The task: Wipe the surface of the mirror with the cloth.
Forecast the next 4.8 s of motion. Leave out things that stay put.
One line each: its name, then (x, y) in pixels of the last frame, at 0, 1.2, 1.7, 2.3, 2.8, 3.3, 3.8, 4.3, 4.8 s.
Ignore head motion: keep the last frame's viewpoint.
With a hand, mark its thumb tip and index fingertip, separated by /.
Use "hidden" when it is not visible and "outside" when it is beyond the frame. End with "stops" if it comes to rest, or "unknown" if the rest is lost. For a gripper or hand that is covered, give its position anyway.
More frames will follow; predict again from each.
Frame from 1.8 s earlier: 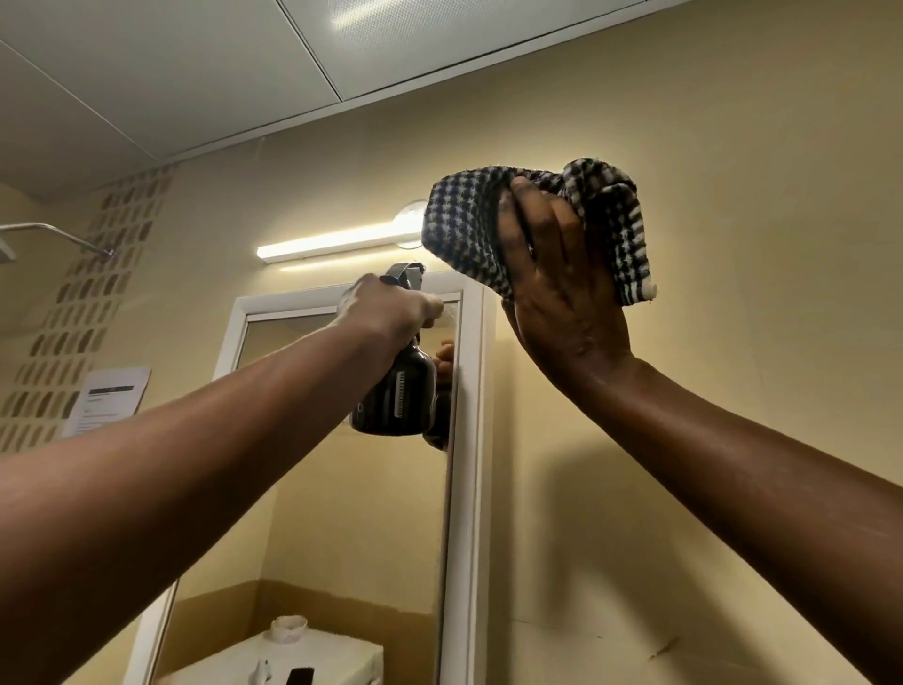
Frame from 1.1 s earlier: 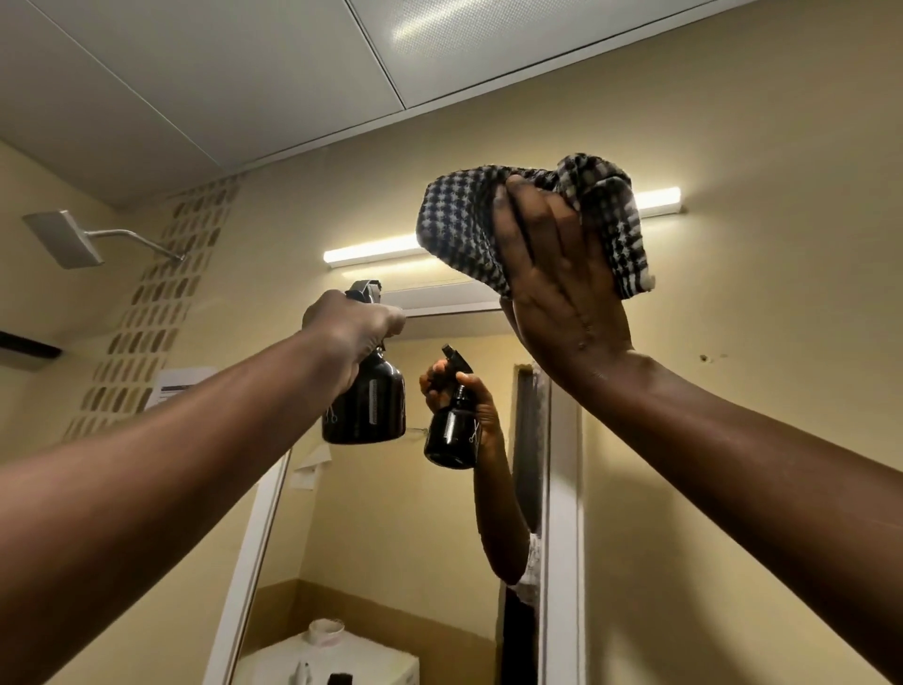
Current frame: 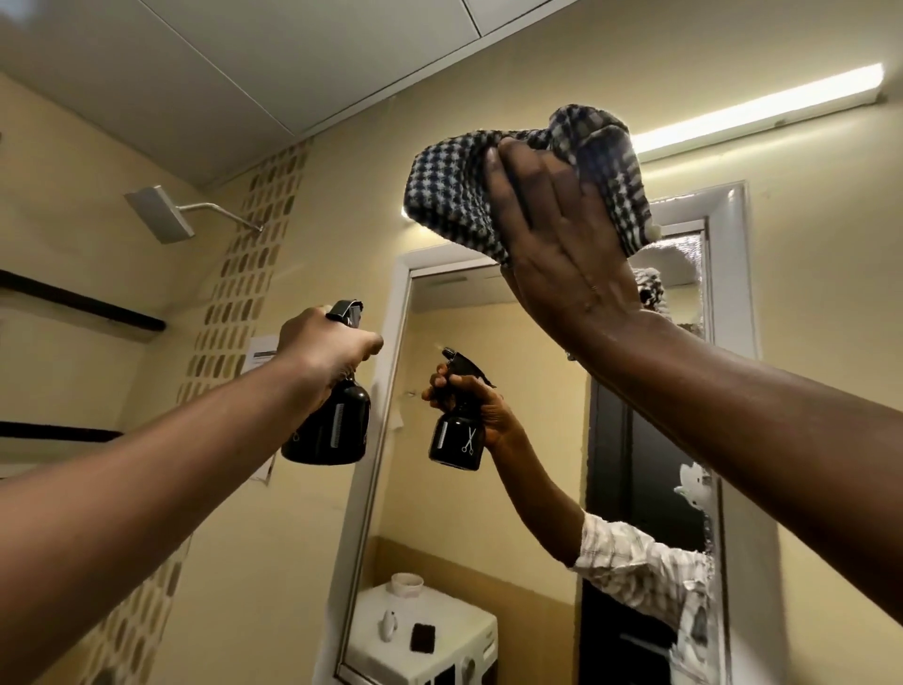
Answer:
black spray bottle: (333, 410) (289, 585) outside outside outside outside outside hidden hidden
black and white checkered cloth: (531, 186) (480, 295) (466, 345) (448, 438) (463, 475) (481, 514) (544, 572) (697, 590) (787, 608)
left hand: (377, 342)/(357, 339) (361, 473)/(332, 469) (327, 597)/(299, 588) outside outside outside outside outside outside
right hand: (515, 228)/(509, 145) (475, 319)/(447, 256) (469, 370)/(436, 306) (455, 458)/(404, 395) (478, 496)/(420, 435) (499, 532)/(431, 471) (557, 596)/(485, 539) (719, 607)/(627, 542) (808, 631)/(714, 555)

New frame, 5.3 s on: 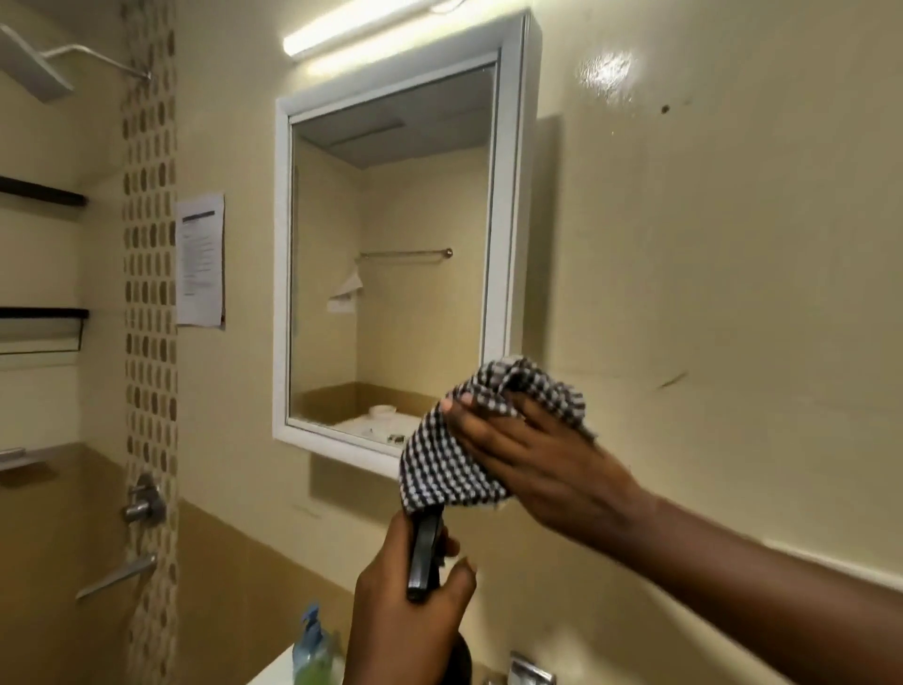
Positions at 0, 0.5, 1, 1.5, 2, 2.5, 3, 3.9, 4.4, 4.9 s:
black spray bottle: (440, 638) (427, 544) (416, 467) (394, 408) (363, 335) (331, 327) (286, 324) (241, 359) (233, 379) (225, 401)
black and white checkered cloth: (480, 431) (489, 330) (497, 236) (505, 108) (502, 60) (442, 65) (373, 96) (314, 107) (307, 184) (304, 261)

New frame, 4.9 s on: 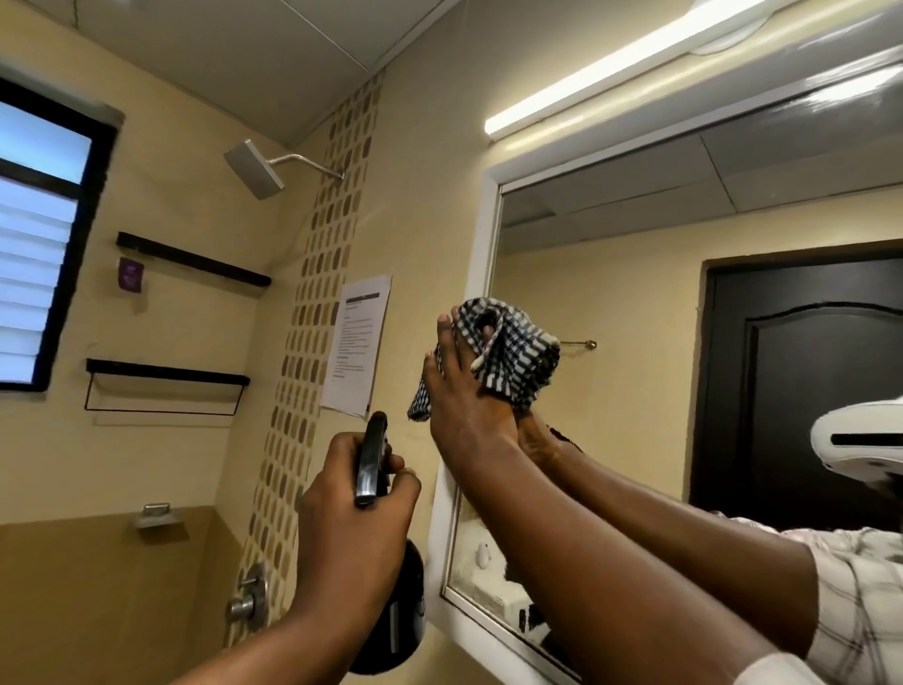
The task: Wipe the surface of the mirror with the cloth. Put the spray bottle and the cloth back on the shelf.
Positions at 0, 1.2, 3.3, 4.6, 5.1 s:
black spray bottle: (391, 586) (364, 656) outside hidden hidden
black and white checkered cloth: (494, 356) (461, 572) outside hidden hidden
left hand: (409, 463)/(400, 458) (390, 522)/(385, 508) outside unknown
right hand: (438, 394)/(433, 336) (558, 494)/(545, 473) outside unknown

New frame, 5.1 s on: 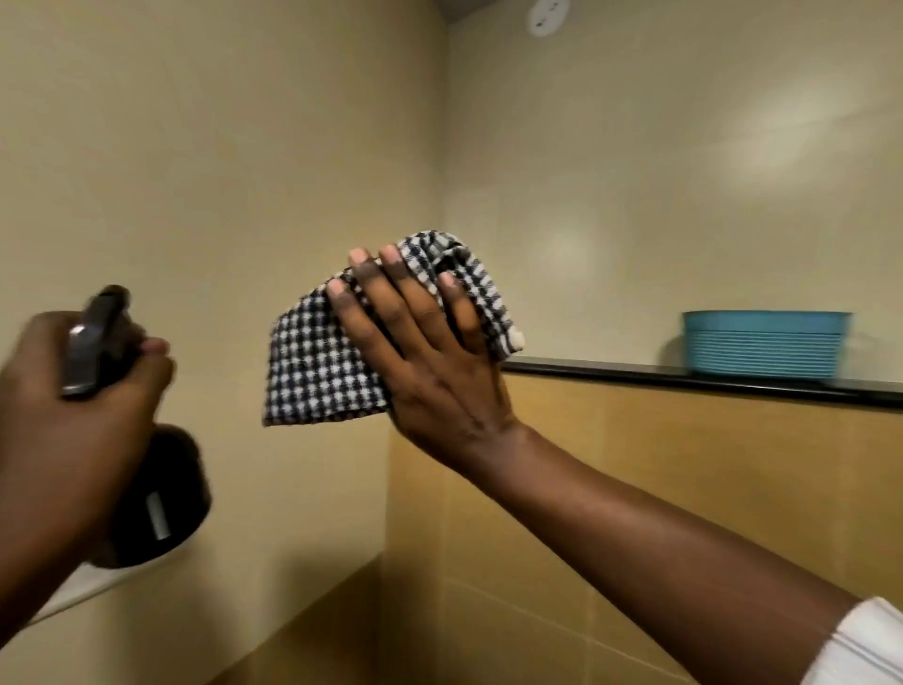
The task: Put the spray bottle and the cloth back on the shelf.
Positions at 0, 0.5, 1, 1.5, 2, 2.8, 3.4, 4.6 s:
black spray bottle: (148, 473) (463, 412) (642, 394) (706, 364) (694, 319) (703, 289) (682, 296) (710, 307)
black and white checkered cloth: (413, 291) (665, 290) (812, 308) outside (827, 316) (842, 280) (783, 348) (780, 347)
left hand: (148, 358)/(127, 329) (456, 326)/(446, 299) (642, 318)/(632, 308) (707, 282)/(699, 279) (708, 249)/(698, 244) (720, 227)/(720, 212) (700, 236)/(696, 222) (760, 293)/(705, 298)

